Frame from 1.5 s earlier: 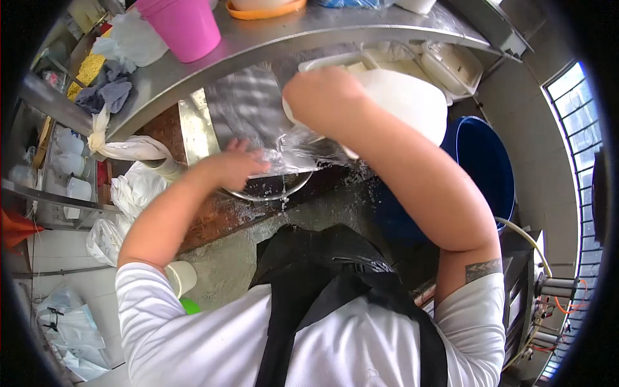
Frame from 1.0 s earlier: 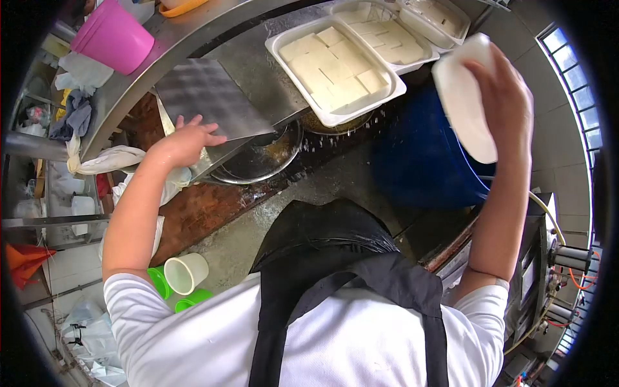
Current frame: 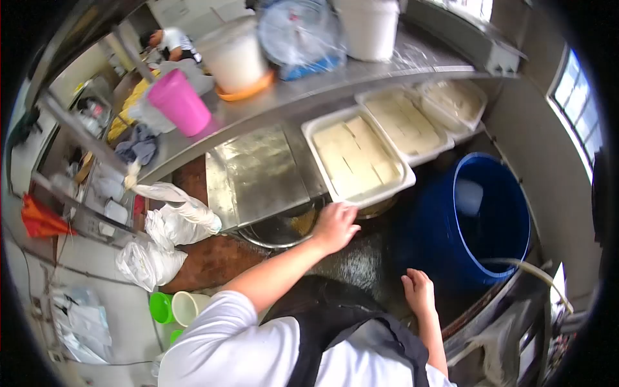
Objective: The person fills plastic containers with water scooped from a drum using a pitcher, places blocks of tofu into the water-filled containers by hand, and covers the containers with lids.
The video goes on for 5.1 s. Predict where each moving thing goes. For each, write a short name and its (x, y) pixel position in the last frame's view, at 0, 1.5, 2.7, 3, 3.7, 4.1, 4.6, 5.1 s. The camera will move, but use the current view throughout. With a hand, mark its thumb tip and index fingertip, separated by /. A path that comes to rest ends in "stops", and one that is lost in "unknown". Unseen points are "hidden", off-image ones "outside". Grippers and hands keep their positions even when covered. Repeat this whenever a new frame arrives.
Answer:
white plastic tofu container: (357, 157) (325, 173) (333, 167) (328, 169) (310, 175) (295, 177) (286, 181) (288, 177)
white plastic tofu container: (404, 124) (404, 124) (409, 127) (408, 130) (389, 145) (385, 146) (383, 141) (386, 139)
left hand: (358, 225)/(354, 206) (318, 222)/(313, 219) (330, 214)/(319, 212) (326, 219)/(313, 217) (306, 224)/(293, 224) (293, 227)/(282, 226) (284, 231)/(272, 230) (283, 226)/(271, 225)
right hand: (405, 276)/(408, 270) (358, 268)/(367, 262) (424, 136)/(432, 146) (412, 153)/(428, 151) (405, 177)/(421, 171) (403, 177)/(421, 172) (403, 166)/(421, 161) (403, 162)/(427, 161)

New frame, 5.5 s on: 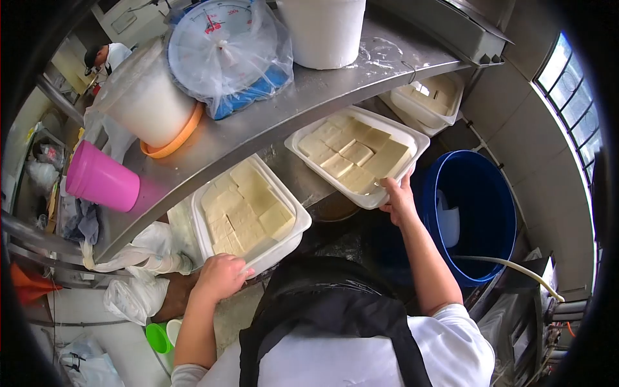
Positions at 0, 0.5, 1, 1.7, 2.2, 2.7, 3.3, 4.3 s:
white plastic tofu container: (248, 213) (247, 214) (239, 220) (243, 190) hidden hidden hidden hidden
white plastic tofu container: (356, 155) (353, 153) (343, 164) (322, 159) stops
left hand: (251, 270)/(236, 270) (250, 269)/(233, 268) (219, 269)/(205, 266) (274, 246)/(271, 234) outside outside outside unknown
right hand: (383, 176)/(406, 167) (379, 169)/(405, 164) (350, 179)/(384, 179) (340, 359)/(352, 353) outside outside outside outside

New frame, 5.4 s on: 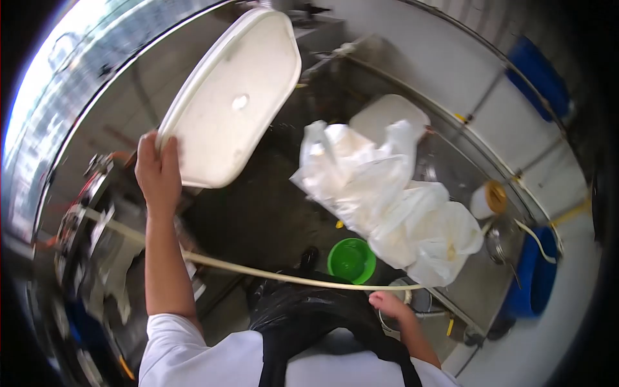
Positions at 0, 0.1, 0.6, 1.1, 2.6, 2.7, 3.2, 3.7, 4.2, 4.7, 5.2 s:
white plastic lid: (232, 101) (176, 172) (137, 379) outside hidden outside outside outside outside outside outside
white plastic lid: (224, 95) (181, 153) (148, 360) (127, 376) (78, 368) (76, 367) (83, 369) (84, 369) (86, 370) (82, 374) (82, 374)
cream rubber hose: (276, 277) (268, 273) (62, 310) stops
left hand: (172, 137)/(165, 133) (130, 210)/(128, 211) outside outside unknown
right hand: (370, 299)/(370, 298) (354, 290)/(353, 289) (179, 356)/(175, 344) (128, 380)/(125, 375) (71, 365)/(71, 363) (68, 363)/(68, 361) (83, 371)/(80, 368) (86, 373)/(83, 370) (87, 374)/(85, 371) outside/(90, 386) outside

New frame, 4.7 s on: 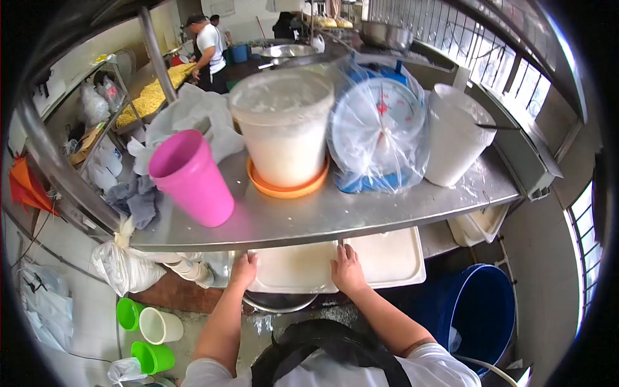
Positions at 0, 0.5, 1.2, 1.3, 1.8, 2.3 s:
white plastic tofu container: (293, 265) (280, 275) (373, 260) (384, 258) (395, 247) (381, 240)
white plastic lid: (293, 262) (280, 272) (375, 257) (386, 254) (398, 241) (384, 234)
left hand: (255, 252)/(250, 256) (240, 272)/(237, 279) (328, 262)/(320, 270) (343, 262)/(334, 266) (354, 244)/(351, 252) (320, 251)/(331, 268)
right hand: (334, 258)/(340, 243) (316, 265)/(327, 257) (410, 252)/(414, 246) (422, 244)/(425, 239) (434, 230)/(420, 234) (420, 233)/(407, 233)

